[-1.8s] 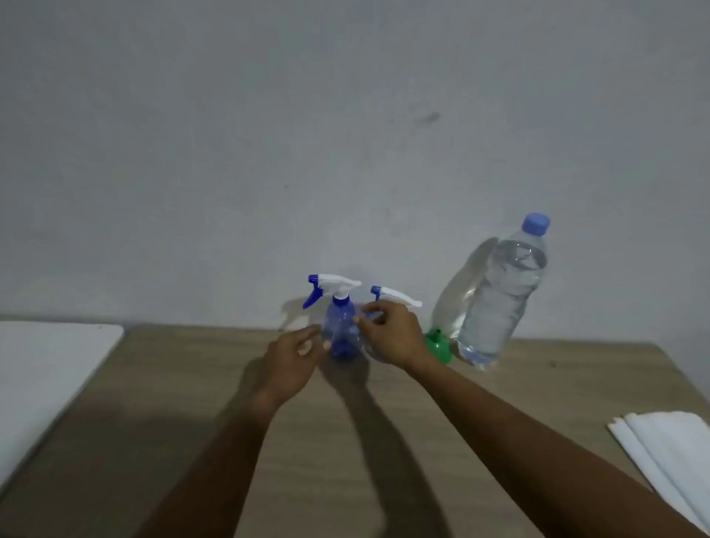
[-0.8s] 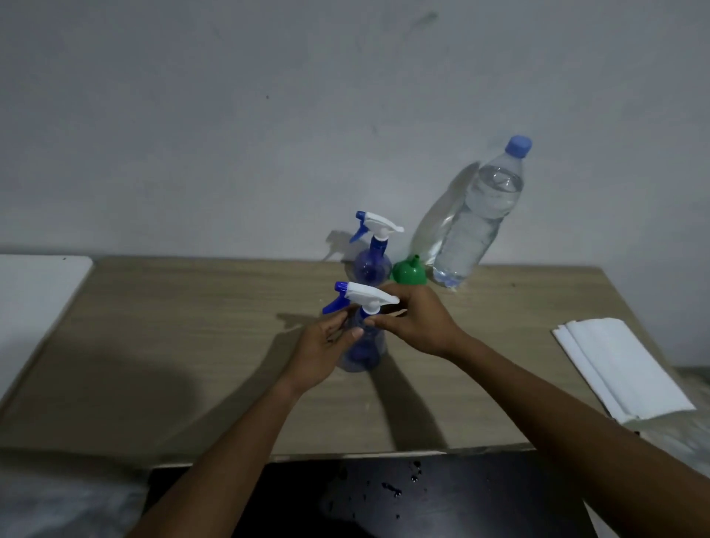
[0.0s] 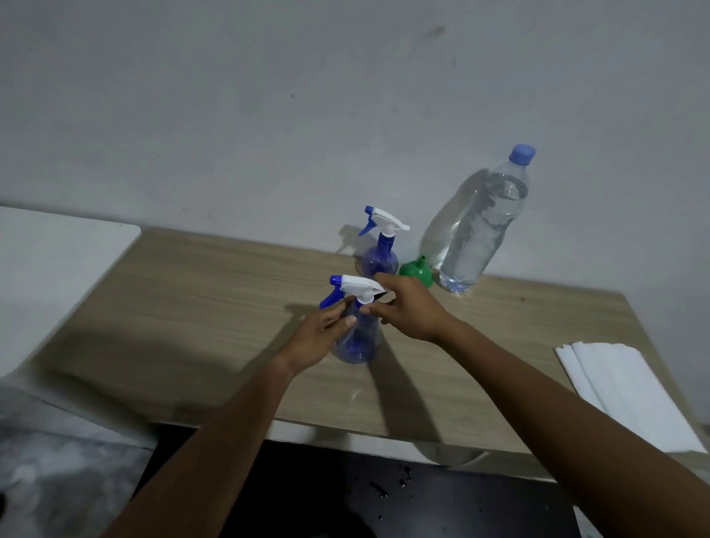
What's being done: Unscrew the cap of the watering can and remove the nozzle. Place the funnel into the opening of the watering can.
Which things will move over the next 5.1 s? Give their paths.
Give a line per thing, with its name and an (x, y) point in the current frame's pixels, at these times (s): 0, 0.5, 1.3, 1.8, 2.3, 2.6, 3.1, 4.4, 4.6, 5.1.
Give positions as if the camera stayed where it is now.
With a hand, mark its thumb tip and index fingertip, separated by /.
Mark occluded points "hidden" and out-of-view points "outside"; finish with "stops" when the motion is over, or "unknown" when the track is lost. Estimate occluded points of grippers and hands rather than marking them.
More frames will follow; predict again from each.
white and blue spray nozzle with tube: (357, 288) (359, 291) (363, 287) (364, 286) (363, 286) (374, 260) (425, 193) (357, 305) stops
green plastic funnel: (416, 273) (416, 273) (416, 273) (416, 273) (416, 273) (416, 273) (416, 273) (414, 272) (413, 273) (407, 289)
left hand: (353, 321)/(358, 297) (351, 324)/(359, 304) (353, 325)/(358, 302) (353, 324)/(358, 301) (352, 325)/(358, 301) (352, 325)/(359, 304) (360, 332)/(348, 294) (357, 342)/(352, 307) stops
right hand: (361, 309)/(363, 297) (359, 310)/(367, 298) (371, 310)/(368, 296) (369, 311)/(366, 297) (360, 313)/(366, 299) (372, 292)/(370, 282) (421, 227)/(427, 209) (414, 267)/(428, 260) (417, 267)/(422, 263) (416, 278)/(419, 275)

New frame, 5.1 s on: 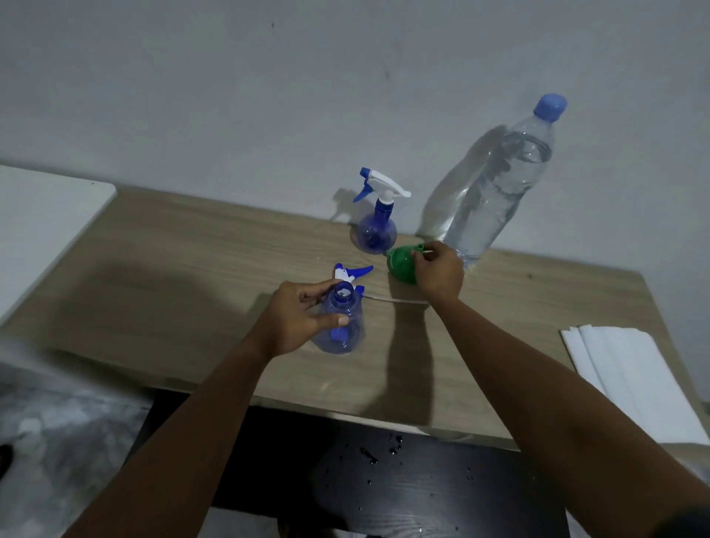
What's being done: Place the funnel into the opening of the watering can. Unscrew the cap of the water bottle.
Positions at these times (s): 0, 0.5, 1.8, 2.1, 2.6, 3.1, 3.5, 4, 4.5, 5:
green plastic funnel: (405, 263) (370, 264) (352, 281) (349, 281) stops
large clear water bottle: (499, 191) (499, 191) (499, 191) (499, 191) (499, 191) (499, 191) (499, 191) (501, 198) (529, 223) (537, 314)
light blue bottle cap: (550, 106) (550, 106) (550, 106) (550, 106) (550, 106) (550, 106) (550, 106) (554, 108) (593, 161) (625, 213)
left hand: (342, 324)/(340, 285) (342, 326)/(339, 288) (346, 323)/(342, 296) (342, 323)/(345, 298) (342, 322)/(342, 296) (346, 329)/(323, 286) (417, 347)/(414, 343) (543, 166)/(523, 134) (575, 220)/(566, 174) (573, 286)/(578, 253)
right hand: (415, 251)/(419, 248) (372, 293)/(389, 292) (346, 306)/(347, 288) (346, 307)/(345, 291) (348, 308)/(346, 291) (362, 307)/(369, 282) (459, 278)/(464, 264) (542, 116)/(548, 98) (582, 172)/(586, 166) (604, 221)/(608, 217)

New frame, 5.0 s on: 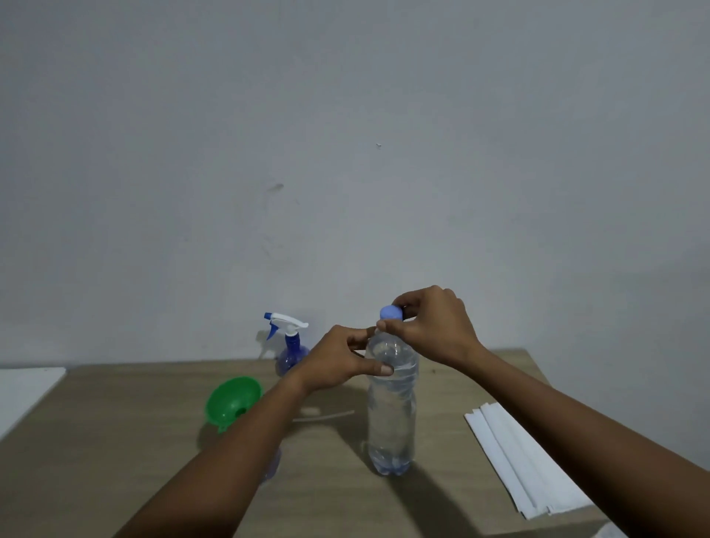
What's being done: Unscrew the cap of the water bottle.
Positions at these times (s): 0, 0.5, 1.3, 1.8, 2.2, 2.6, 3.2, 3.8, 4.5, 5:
large clear water bottle: (392, 399) (370, 412) (364, 410) (361, 411) (361, 413) (362, 412) (361, 412) (362, 411) (360, 404) (361, 403)
light blue bottle cap: (392, 314) (365, 336) (358, 330) (353, 336) (353, 335) (353, 334) (353, 334) (354, 334) (411, 410) (407, 473)
left hand: (388, 369)/(391, 345) (367, 390)/(368, 347) (357, 377)/(364, 342) (353, 382)/(358, 348) (354, 382)/(361, 353) (355, 382)/(361, 351) (354, 383)/(361, 352) (355, 382)/(360, 350) (358, 382)/(359, 351) (360, 385)/(360, 351)
right hand: (381, 321)/(390, 318) (356, 346)/(369, 334) (345, 337)/(364, 330) (344, 341)/(349, 333) (341, 346)/(363, 334) (342, 343)/(358, 331) (342, 343)/(355, 331) (349, 345)/(355, 334) (403, 421)/(408, 408) (398, 481)/(407, 466)

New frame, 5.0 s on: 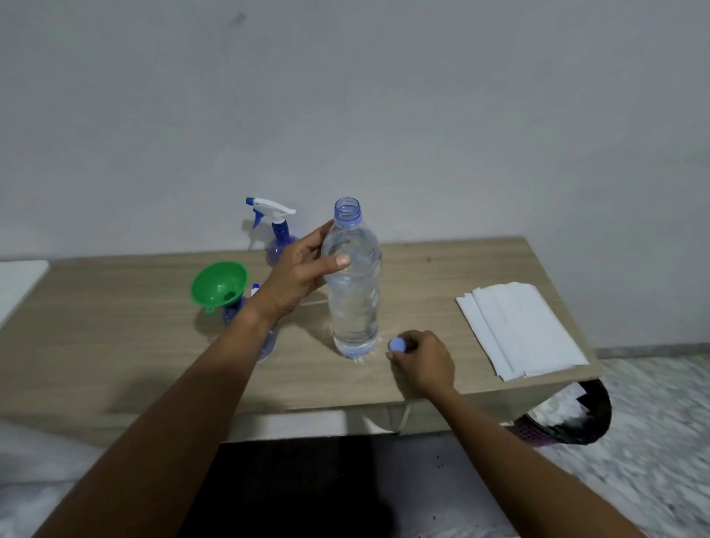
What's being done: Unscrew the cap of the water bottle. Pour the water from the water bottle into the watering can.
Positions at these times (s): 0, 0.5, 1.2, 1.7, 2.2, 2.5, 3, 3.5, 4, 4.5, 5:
large clear water bottle: (353, 284) (354, 287) (296, 306) (293, 309) (301, 313) (310, 329) (321, 339) (332, 340) (340, 340) (344, 341) (346, 340)
light blue bottle cap: (397, 346) (353, 357) (221, 388) stops
left hand: (351, 263)/(351, 230) (345, 262)/(338, 219) (225, 349)/(214, 328) (240, 338)/(237, 310) stops
right hand: (389, 353)/(398, 341) (335, 320)/(383, 251) (276, 314)/(302, 268) (272, 316)/(302, 272) (282, 322)/(297, 272) (286, 333)/(289, 277) (295, 343)/(292, 298) (302, 344)/(294, 298) stops

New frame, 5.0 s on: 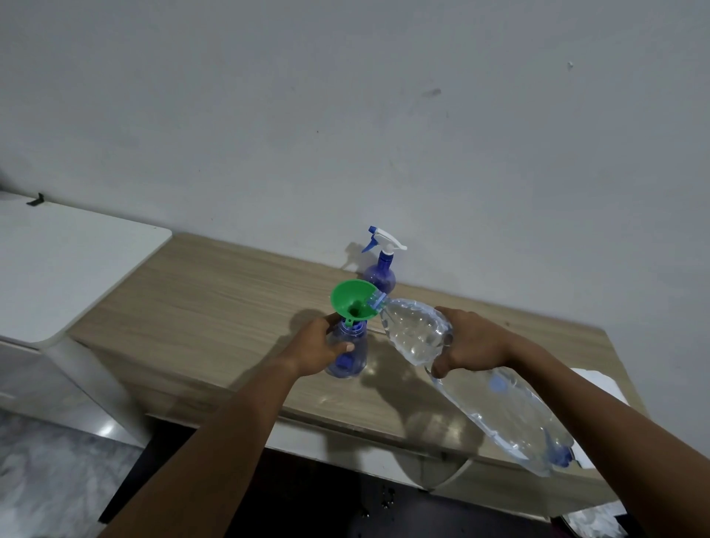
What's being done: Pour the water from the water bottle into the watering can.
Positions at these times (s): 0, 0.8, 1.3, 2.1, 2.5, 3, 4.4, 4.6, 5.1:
large clear water bottle: (470, 379) (469, 375) (471, 376) (474, 377) (473, 377) (462, 364) (446, 309) (447, 310) (449, 303)
right hand: (433, 374)/(422, 329) (432, 368)/(419, 327) (436, 368)/(422, 325) (437, 371)/(425, 331) (436, 371)/(422, 328) (435, 360)/(423, 312) (424, 308)/(464, 281) (424, 309)/(465, 282) (433, 332)/(455, 334)

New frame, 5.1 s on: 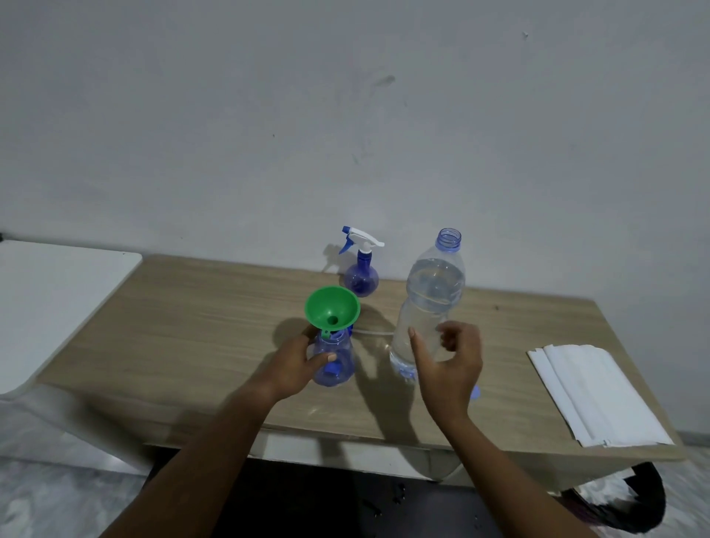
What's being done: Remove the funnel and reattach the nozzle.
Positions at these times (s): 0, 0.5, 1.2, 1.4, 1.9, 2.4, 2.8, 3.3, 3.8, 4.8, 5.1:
translucent blue spray bottle body: (333, 358) (324, 365) (310, 365) (309, 360) (288, 347) stops
white and blue spray nozzle with tube: (347, 320) (347, 320) (347, 320) (347, 320) (347, 320) (347, 320) (347, 320) (347, 320) (347, 323) (312, 226) (310, 281)
green plastic funnel: (333, 308) (328, 312) (316, 312) (321, 302) (337, 333) (336, 357) stops
left hand: (333, 353)/(333, 329) (320, 358)/(327, 334) (313, 361)/(315, 332) (310, 360)/(313, 324) (291, 350)/(288, 314) stops
right hand: (414, 333)/(437, 333) (326, 349)/(350, 291) (306, 344)/(322, 304) (307, 333)/(327, 296) (327, 357)/(345, 324) (329, 377)/(344, 339) (330, 385)/(345, 337) (338, 363)/(344, 325) (336, 334)/(343, 324) (280, 256)/(278, 245) (286, 305)/(285, 294)

